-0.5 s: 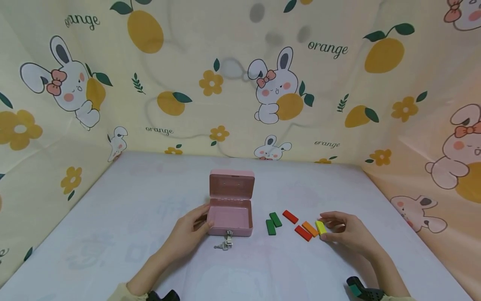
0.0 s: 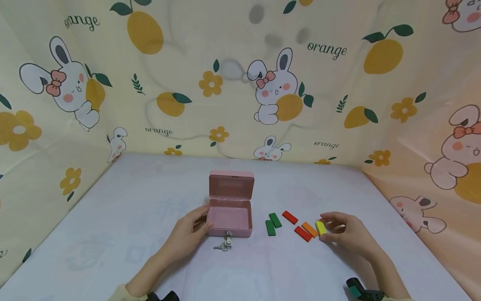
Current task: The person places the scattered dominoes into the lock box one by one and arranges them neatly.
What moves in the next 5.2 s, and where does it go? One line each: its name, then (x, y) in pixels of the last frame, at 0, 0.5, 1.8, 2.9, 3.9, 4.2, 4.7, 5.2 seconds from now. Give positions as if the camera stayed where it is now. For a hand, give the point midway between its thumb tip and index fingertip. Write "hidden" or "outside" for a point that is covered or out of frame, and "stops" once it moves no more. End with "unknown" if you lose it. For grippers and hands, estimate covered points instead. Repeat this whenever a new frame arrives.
yellow domino: (321, 228) (320, 227) (306, 214) (275, 215) (237, 212) (225, 211) (216, 213) (211, 216)
right hand: (322, 225) (321, 223) (308, 213) (278, 215) (240, 213) (229, 211) (220, 212) (216, 216)

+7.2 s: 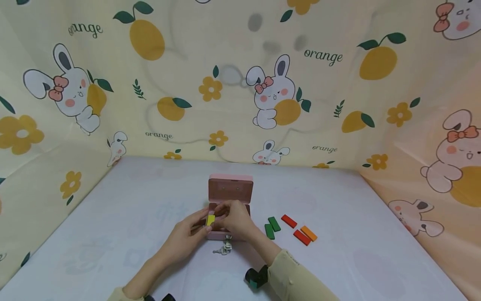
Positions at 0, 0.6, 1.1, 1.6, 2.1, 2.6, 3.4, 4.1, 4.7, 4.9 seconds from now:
right hand: (218, 218) (218, 218) (220, 216) (228, 218) (240, 217) (261, 214) (277, 223) (274, 229) stops

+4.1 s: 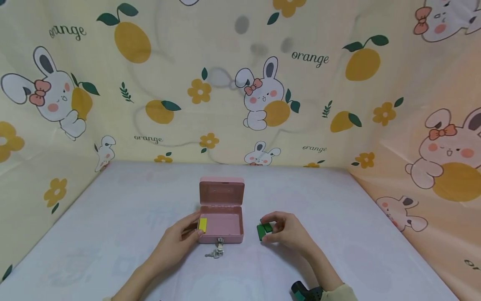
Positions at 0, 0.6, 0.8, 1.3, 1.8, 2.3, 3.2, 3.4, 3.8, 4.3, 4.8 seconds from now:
green domino: (262, 232) (261, 232) (261, 232) (261, 234) (261, 232) (261, 232) (260, 230) (261, 229) (261, 228) (262, 224) (263, 221)
right hand: (266, 230) (265, 232) (265, 233) (264, 233) (264, 229) (265, 229) (265, 227) (265, 227) (265, 226) (265, 223) (266, 219)

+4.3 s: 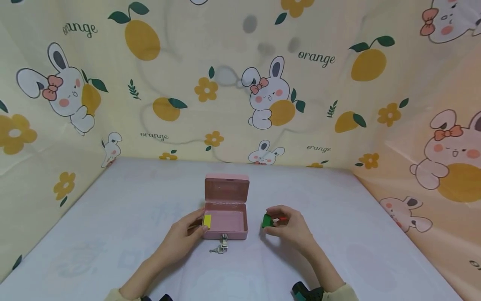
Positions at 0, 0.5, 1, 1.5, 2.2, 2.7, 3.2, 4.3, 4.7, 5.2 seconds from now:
green domino: (267, 221) (268, 218) (263, 213) (250, 212) (228, 216) (219, 218) (215, 219) stops
right hand: (269, 220) (271, 217) (265, 213) (253, 212) (231, 217) (223, 219) (220, 219) stops

